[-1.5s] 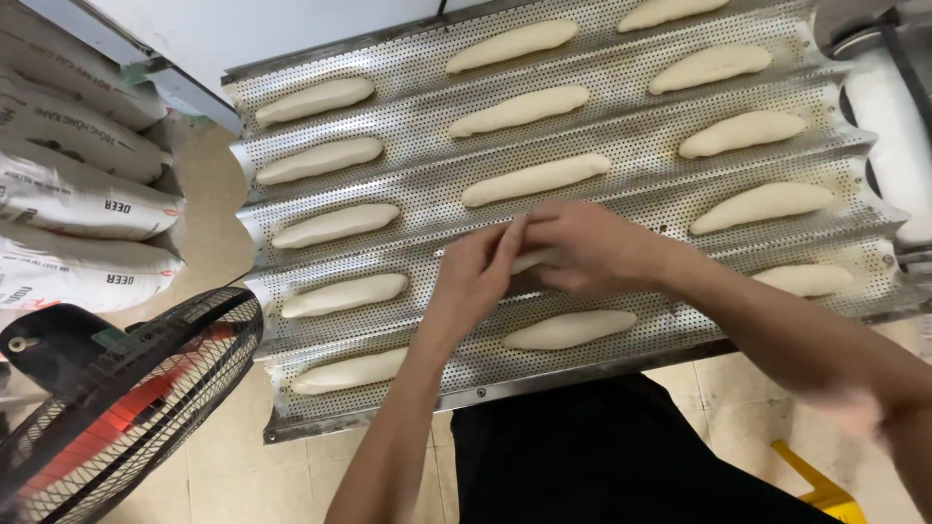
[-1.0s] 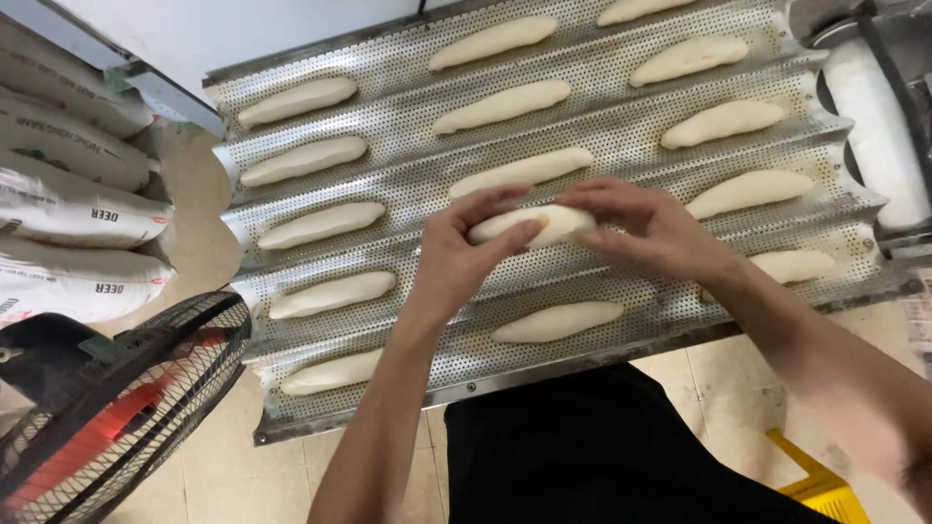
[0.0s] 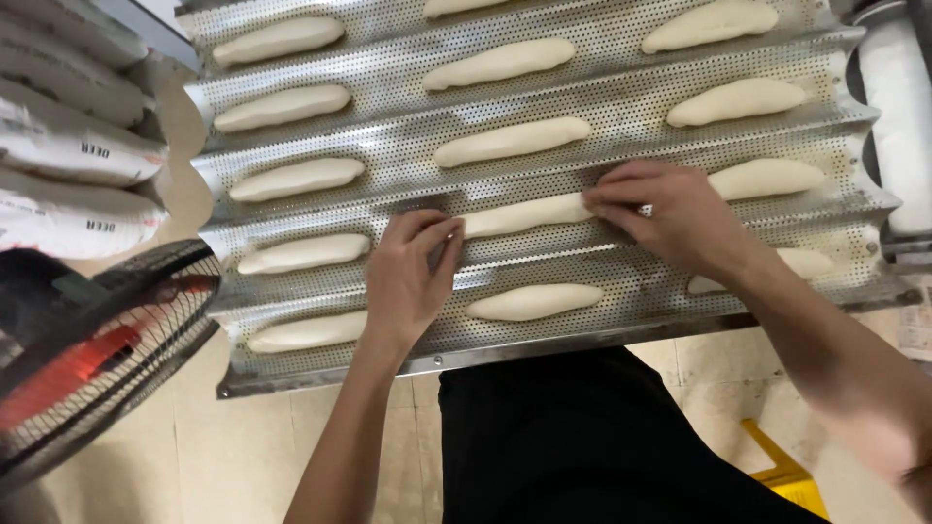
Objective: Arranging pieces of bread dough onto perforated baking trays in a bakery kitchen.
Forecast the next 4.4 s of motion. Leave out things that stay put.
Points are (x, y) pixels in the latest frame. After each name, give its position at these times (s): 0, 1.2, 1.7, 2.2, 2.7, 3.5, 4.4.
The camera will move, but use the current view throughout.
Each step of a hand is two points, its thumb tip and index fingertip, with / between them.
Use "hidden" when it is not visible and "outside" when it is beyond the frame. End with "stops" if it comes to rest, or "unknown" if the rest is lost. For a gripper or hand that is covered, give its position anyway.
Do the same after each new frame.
elongated bread dough piece: (524, 215) (647, 155) stops
elongated bread dough piece: (534, 301) (533, 281) (528, 295) (535, 292) outside stops
left hand: (458, 237)/(457, 221) (522, 238)/(525, 220) (496, 267)/(492, 250) (490, 266)/(467, 247) (580, 219)/(568, 207) outside outside
right hand: (594, 212)/(589, 193) (578, 259)/(554, 226) (576, 262)/(569, 235) (608, 249)/(608, 224) (694, 162)/(676, 140) outside outside

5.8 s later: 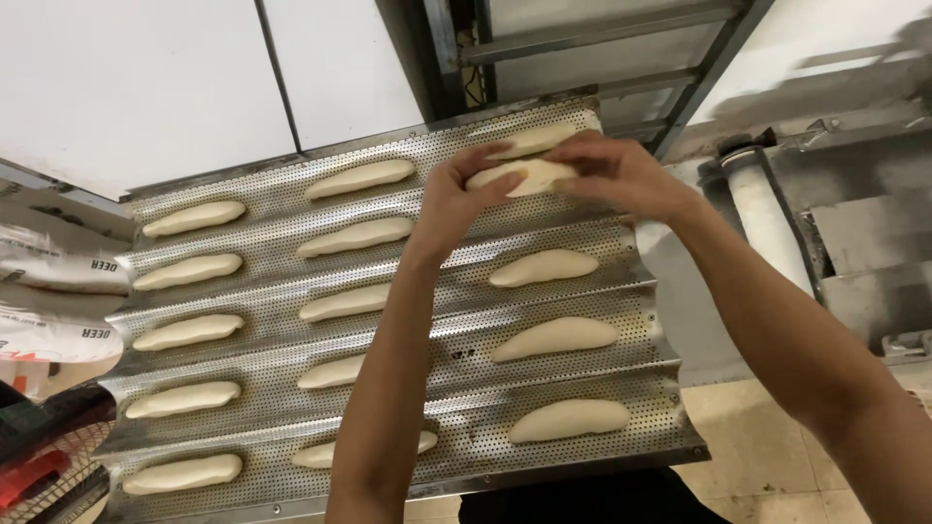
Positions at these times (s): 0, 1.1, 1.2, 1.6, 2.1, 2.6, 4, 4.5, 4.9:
elongated bread dough piece: (524, 178) (539, 189) (535, 187) (545, 192) stops
elongated bread dough piece: (543, 268) (543, 268) (543, 268) (521, 266) (544, 245) (559, 254) stops
elongated bread dough piece: (555, 339) (555, 339) (555, 339) (555, 339) (555, 339) (555, 339) (577, 314) (584, 305) (570, 318)
left hand: (517, 179)/(512, 147) (484, 205)/(480, 194) (482, 204)/(476, 190) (510, 239)/(508, 237) (543, 246)/(539, 231) (514, 258)/(517, 241) (575, 317)/(559, 300) (561, 308)/(557, 293) (526, 331)/(517, 319)
right hand: (558, 196)/(549, 163) (603, 190)/(591, 169) (600, 188)/(588, 164) (519, 280)/(500, 263) (581, 258)/(569, 229) (614, 253)/(603, 231) (596, 337)/(579, 296) (624, 311)/(611, 286) (637, 320)/(626, 294)

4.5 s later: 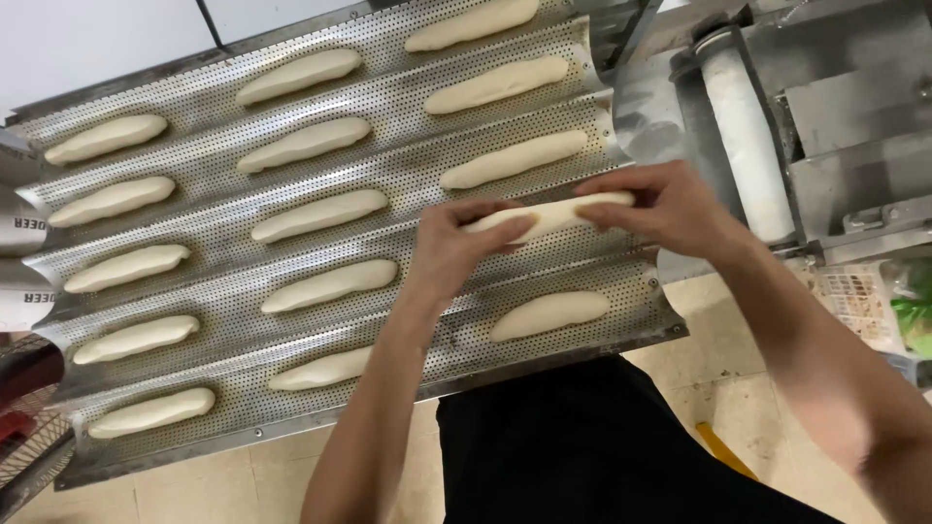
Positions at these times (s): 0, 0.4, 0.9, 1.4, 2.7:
elongated bread dough piece: (550, 217) (537, 232) (547, 215) stops
elongated bread dough piece: (549, 314) (549, 314) (549, 314) (552, 312) (585, 307)
left hand: (524, 221)/(521, 205) (490, 250)/(481, 238) (491, 272)/(484, 259) (555, 303)/(544, 283) (507, 320)/(498, 309)
right hand: (592, 218)/(578, 193) (606, 226)/(593, 200) (573, 293)/(557, 271) (583, 320)/(563, 274) (659, 290)/(643, 271)

